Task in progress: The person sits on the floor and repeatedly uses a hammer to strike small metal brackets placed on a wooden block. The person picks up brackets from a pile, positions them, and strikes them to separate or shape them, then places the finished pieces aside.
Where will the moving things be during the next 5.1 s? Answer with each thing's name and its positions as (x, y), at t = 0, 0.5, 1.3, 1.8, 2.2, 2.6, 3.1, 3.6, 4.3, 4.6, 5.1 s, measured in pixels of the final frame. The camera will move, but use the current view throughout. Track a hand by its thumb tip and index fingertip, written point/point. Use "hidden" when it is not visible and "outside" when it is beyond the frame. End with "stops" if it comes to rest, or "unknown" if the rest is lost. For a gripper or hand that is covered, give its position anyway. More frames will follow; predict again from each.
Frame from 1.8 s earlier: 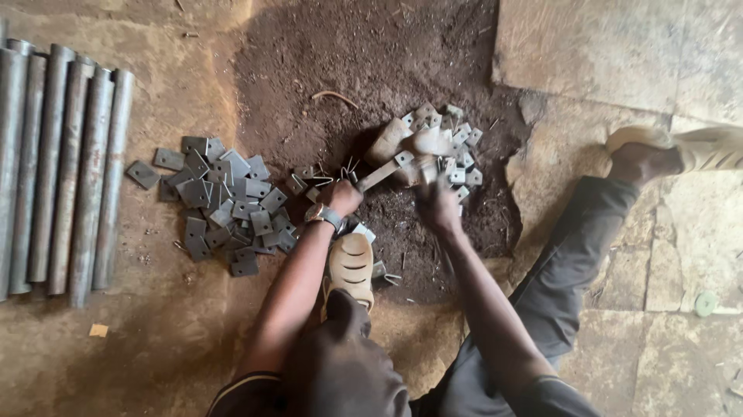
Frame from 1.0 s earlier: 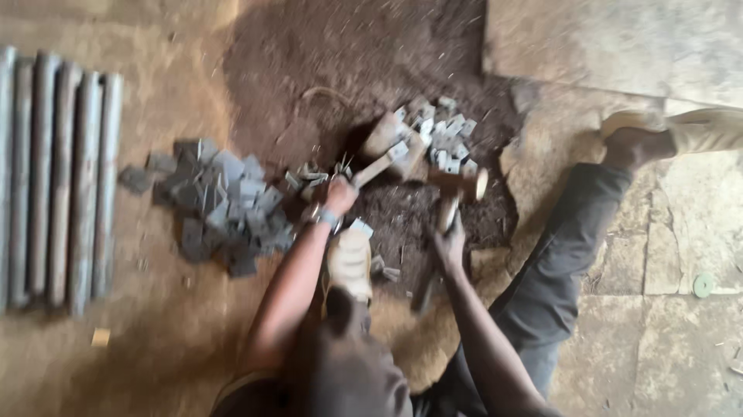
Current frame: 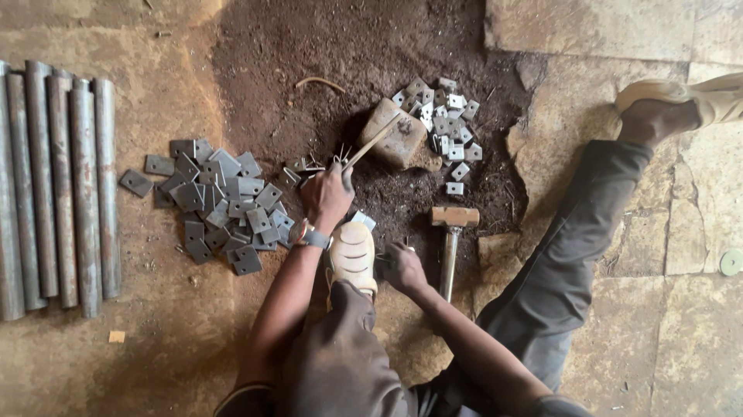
short sledgehammer with metal handle: (450, 253) (450, 253) (450, 253) (450, 253) (450, 252) (543, 161) (434, 154) (440, 155) (418, 162) (442, 248) (445, 253)
flat metal bar: (373, 141) (354, 146) (367, 162) (372, 155) (373, 155) (373, 155) (375, 157) (375, 156) (375, 158) (399, 144) (396, 138)
small folded metal bracket: (382, 262) (414, 154) (400, 141) (397, 140) (397, 138) (398, 138) (398, 138) (398, 137) (398, 139) (423, 127) hidden
left hand: (348, 169)/(342, 181) (335, 176)/(329, 188) (352, 168)/(339, 190) (359, 158)/(341, 179) (361, 155)/(343, 175) (358, 157)/(341, 178) (359, 162)/(344, 177) (359, 159)/(344, 175) (364, 161)/(350, 179) (377, 168)/(371, 172) (387, 147)/(379, 136)
right hand: (381, 257)/(386, 246) (410, 162)/(416, 150) (391, 141)/(386, 132) (430, 187)/(436, 170) (440, 248)/(440, 244) (514, 198)/(524, 187) (417, 174)/(440, 157) (433, 139)/(428, 150) (423, 175)/(433, 149) (435, 242)/(458, 227) (385, 276)/(386, 267)

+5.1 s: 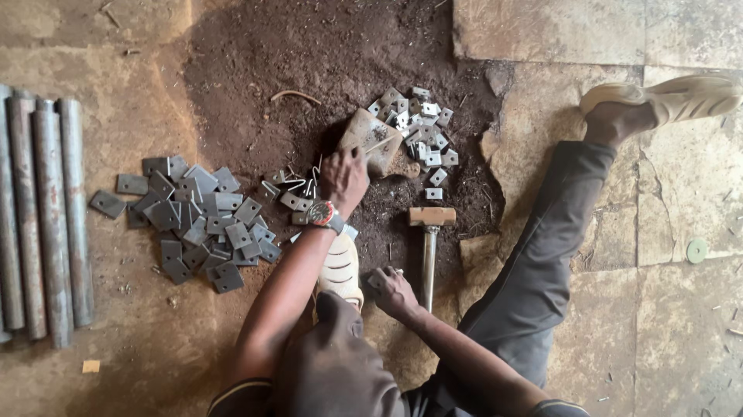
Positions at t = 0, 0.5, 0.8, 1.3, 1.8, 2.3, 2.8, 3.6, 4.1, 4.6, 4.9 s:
short sledgehammer with metal handle: (430, 253) (430, 253) (430, 253) (430, 253) (429, 253) (452, 214) (413, 162) (408, 161) (398, 166) (414, 160) (435, 219)
flat metal bar: (374, 147) (330, 154) (334, 172) (348, 167) (351, 165) (353, 167) (355, 167) (358, 166) (357, 168) (362, 163) (360, 163)
small folded metal bracket: (376, 280) (390, 163) (373, 146) (373, 148) (375, 147) (375, 148) (376, 148) (375, 147) (374, 150) (379, 143) (379, 143)
left hand: (366, 156)/(358, 146) (308, 183)/(303, 196) (312, 193)/(307, 206) (339, 166)/(319, 183) (339, 166)/(319, 187) (339, 171)/(322, 188) (341, 170)/(328, 192) (346, 175)/(335, 194) (346, 175)/(335, 195) (349, 175)/(337, 189) (347, 177)/(339, 181)
right hand: (370, 285)/(371, 275) (385, 158)/(382, 159) (384, 149)/(390, 146) (361, 148)/(353, 140) (418, 252)/(435, 239) (440, 226)/(449, 203) (401, 156)/(396, 157) (400, 172)/(410, 147) (397, 170)/(408, 140) (403, 161)/(414, 158) (416, 226)/(431, 210)

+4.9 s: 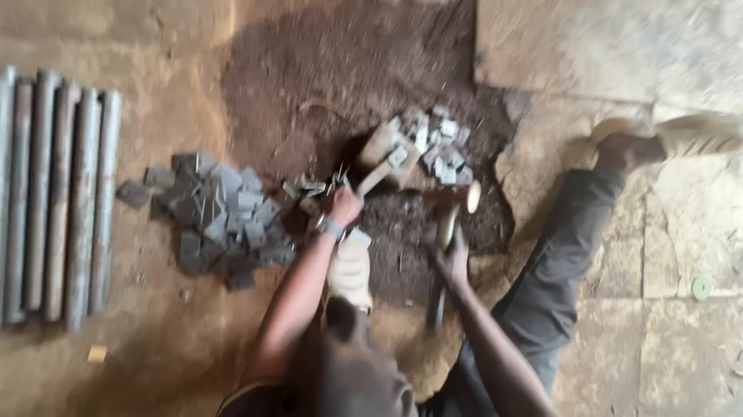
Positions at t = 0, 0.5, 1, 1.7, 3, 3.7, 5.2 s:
short sledgehammer with metal handle: (447, 234) (435, 276) stops
flat metal bar: (376, 175) (387, 152) (310, 207) (234, 254) (254, 217) (282, 220) (347, 188)
bunch of bent metal brackets: (308, 192) (308, 192) (308, 192) (321, 214) (375, 204) (401, 210) (392, 218)
left hand: (362, 188)/(354, 192) (374, 171)/(373, 144) (309, 253)/(300, 243) (266, 309)/(259, 310) (256, 260)/(259, 273) (279, 259)/(278, 273) (327, 212)/(318, 227)
right hand: (427, 240)/(442, 225) (417, 276)/(426, 258) (408, 278)/(413, 264) (340, 294)/(323, 277) (294, 228)/(284, 187) (371, 239)/(363, 213) (410, 159)/(412, 149)

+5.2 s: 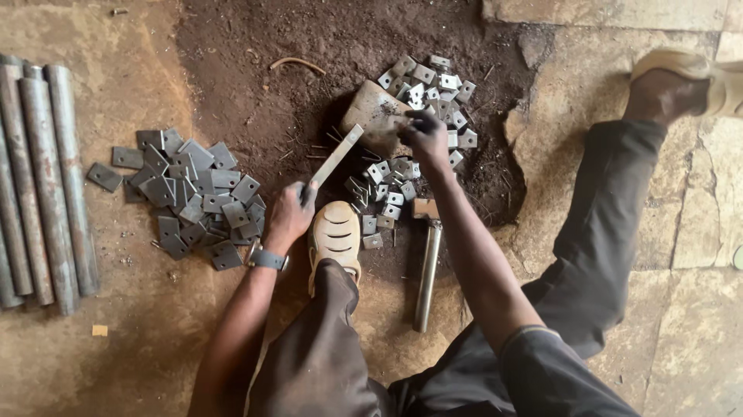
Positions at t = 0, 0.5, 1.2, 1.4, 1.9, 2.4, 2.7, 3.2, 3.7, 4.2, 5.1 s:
short sledgehammer with metal handle: (432, 249) (432, 249) (432, 249) (432, 249) (439, 243) (633, 104) (426, 134) (418, 145) (451, 120) (453, 251) (444, 254)
flat metal bar: (337, 156) (360, 151) (365, 138) (365, 140) (366, 141) (369, 139) (370, 140) (370, 140) (370, 140) (385, 126) (365, 124)
small folded metal bracket: (405, 120) (399, 121) (391, 118) (392, 118) (392, 118) (393, 118) (394, 117) (394, 117) (394, 117) (415, 105) hidden
left hand: (315, 184)/(308, 200) (342, 157)/(326, 178) (353, 140)/(331, 160) (353, 140)/(332, 158) (354, 144)/(336, 166) (358, 141)/(341, 164) (359, 142)/(343, 156) (360, 145)/(344, 156) (359, 140)/(341, 154) (365, 157)/(355, 149) (337, 156)/(331, 165)
right hand: (404, 121)/(407, 109) (391, 119)/(380, 108) (420, 153)/(422, 132) (435, 229)/(463, 221) (431, 236)/(433, 231) (598, 110)/(626, 87) (421, 152)/(439, 129) (434, 129)/(437, 117) (438, 131)/(454, 111) (439, 242)/(465, 224) (409, 179)/(417, 172)

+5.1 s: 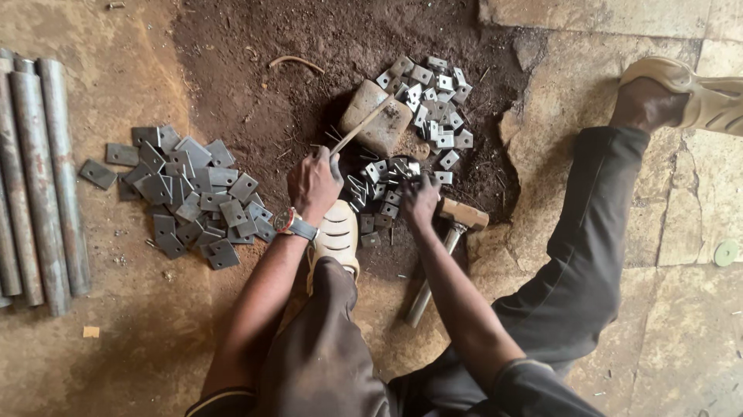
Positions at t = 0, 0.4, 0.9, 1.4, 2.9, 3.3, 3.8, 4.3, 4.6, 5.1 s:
short sledgehammer with metal handle: (447, 246) (447, 246) (447, 246) (447, 246) (513, 109) (475, 94) (437, 121) (411, 157) (447, 243) (440, 255)
flat metal bar: (362, 124) (359, 134) (347, 148) (354, 137) (364, 135) (364, 137) (363, 138) (362, 137) (381, 120) (372, 109)
small folded metal bracket: (413, 170) (419, 167) (391, 120) (384, 119) (390, 114) (389, 116) (388, 116) (386, 117) (403, 103) hidden
left hand: (334, 155)/(328, 164) (335, 163)/(326, 175) (327, 166)/(318, 184) (345, 137)/(322, 161) (350, 141)/(333, 158) (355, 135)/(335, 150) (353, 131)/(334, 144) (348, 135)/(335, 146) (354, 139)/(345, 143) (348, 146)/(341, 145)
right hand: (405, 178)/(413, 172) (421, 170)/(425, 158) (392, 112)/(379, 109) (374, 111)/(366, 107) (468, 115)/(475, 107) (462, 108)/(489, 74) (436, 133)/(444, 112) (413, 169)/(429, 144) (436, 237)/(452, 225) (418, 196)/(430, 190)

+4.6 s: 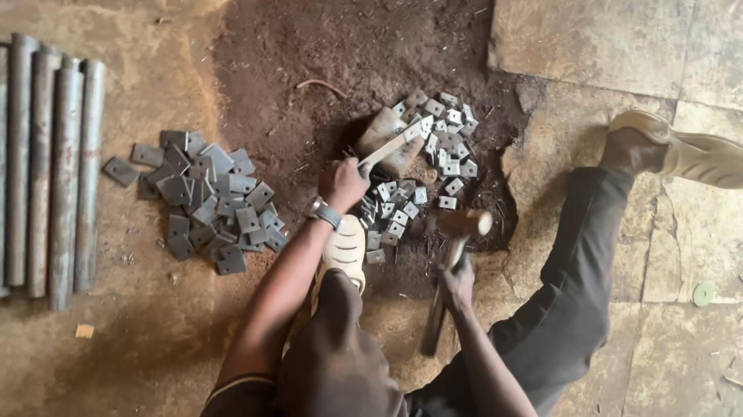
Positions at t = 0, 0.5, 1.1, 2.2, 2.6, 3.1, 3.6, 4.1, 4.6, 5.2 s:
short sledgehammer with metal handle: (453, 262) (450, 271) (450, 271) (450, 271) (448, 268) (464, 253) (561, 138) (534, 111) (449, 154) (437, 162)
flat metal bar: (391, 146) (385, 134) (355, 151) (368, 161) (369, 160) (371, 159) stops
small folded metal bracket: hidden hidden (438, 175) (395, 145) stops
left hand: (364, 161)/(355, 164) (360, 166)/(354, 165) (334, 182)/(326, 191) (357, 164)/(335, 184) (355, 166)/(339, 177) (357, 164)/(340, 177) (362, 163)/(345, 175) (364, 163)/(347, 174) stops
right hand: (437, 260)/(452, 250) (422, 219)/(433, 214) (431, 176)/(439, 168) (392, 144)/(385, 134) (446, 258)/(474, 257) (451, 253)/(461, 239) (512, 133)/(525, 128) (504, 131)/(530, 121) (442, 168)/(456, 157) (430, 178)/(448, 160)

